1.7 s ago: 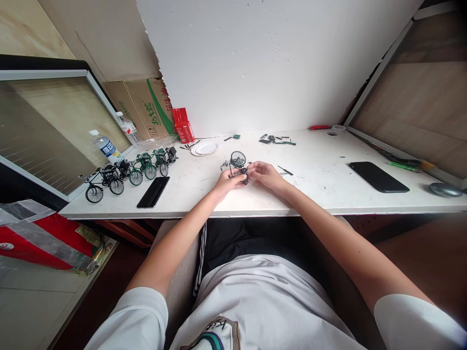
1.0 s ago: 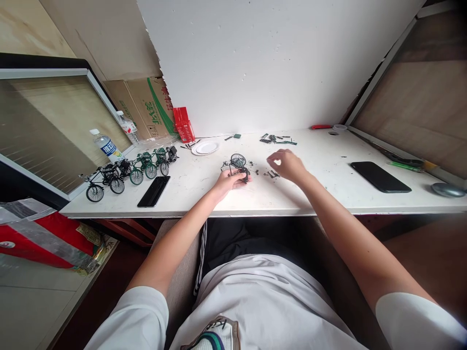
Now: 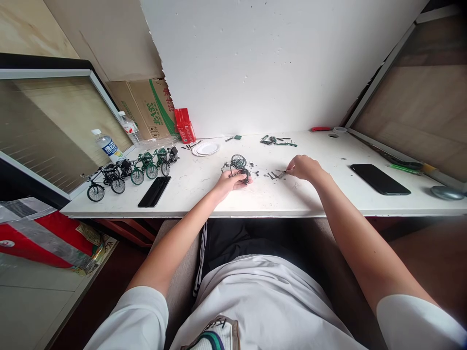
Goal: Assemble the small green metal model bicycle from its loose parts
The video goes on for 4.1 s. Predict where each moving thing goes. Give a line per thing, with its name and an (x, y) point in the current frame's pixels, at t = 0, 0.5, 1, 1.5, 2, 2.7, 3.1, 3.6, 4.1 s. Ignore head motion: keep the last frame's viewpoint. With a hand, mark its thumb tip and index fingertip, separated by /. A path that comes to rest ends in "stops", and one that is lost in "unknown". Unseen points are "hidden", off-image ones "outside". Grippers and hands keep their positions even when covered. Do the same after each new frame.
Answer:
small thin screwdriver: (284, 171) (270, 150) (256, 170) stops
right hand: (289, 173)/(289, 172) (272, 149)/(272, 151) (258, 166)/(255, 168) (257, 166)/(255, 168) (256, 167)/(254, 168) (251, 170)/(256, 171) stops

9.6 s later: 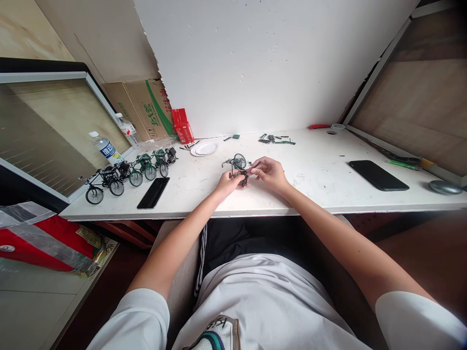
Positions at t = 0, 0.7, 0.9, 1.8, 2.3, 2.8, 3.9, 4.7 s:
left hand: (247, 175)/(247, 175) (247, 174)/(244, 172) (247, 176)/(243, 170) (244, 175)/(240, 164) (241, 171)/(239, 161) (239, 173)/(240, 162) (242, 175)/(239, 165) (238, 167)/(236, 165)
right hand: (250, 169)/(253, 167) (249, 172)/(250, 170) (248, 173)/(250, 174) (246, 169)/(251, 181) (245, 170)/(251, 178) (246, 164)/(251, 178) (253, 161)/(250, 168) (249, 177)/(247, 177)

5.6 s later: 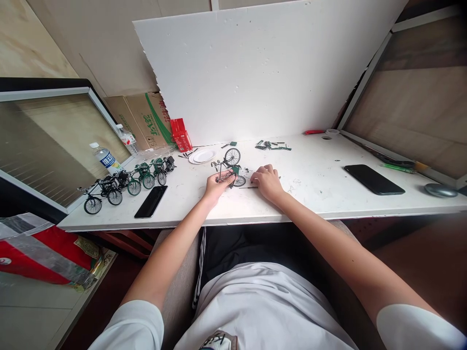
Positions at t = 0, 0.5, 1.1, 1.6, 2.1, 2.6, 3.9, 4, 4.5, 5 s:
left hand: (237, 175)/(233, 171) (240, 179)/(237, 173) (241, 180)/(240, 177) (234, 175)/(232, 173) (237, 176)/(234, 173) (239, 178)/(236, 176) (242, 179)/(238, 178) stops
right hand: (255, 178)/(251, 182) (242, 179)/(242, 179) (242, 180)/(243, 181) (258, 170)/(256, 173) (255, 179)/(252, 179) (253, 180)/(255, 185) (254, 180)/(254, 183) (253, 176)/(251, 180) (243, 181)/(242, 183) (242, 182)/(242, 184)

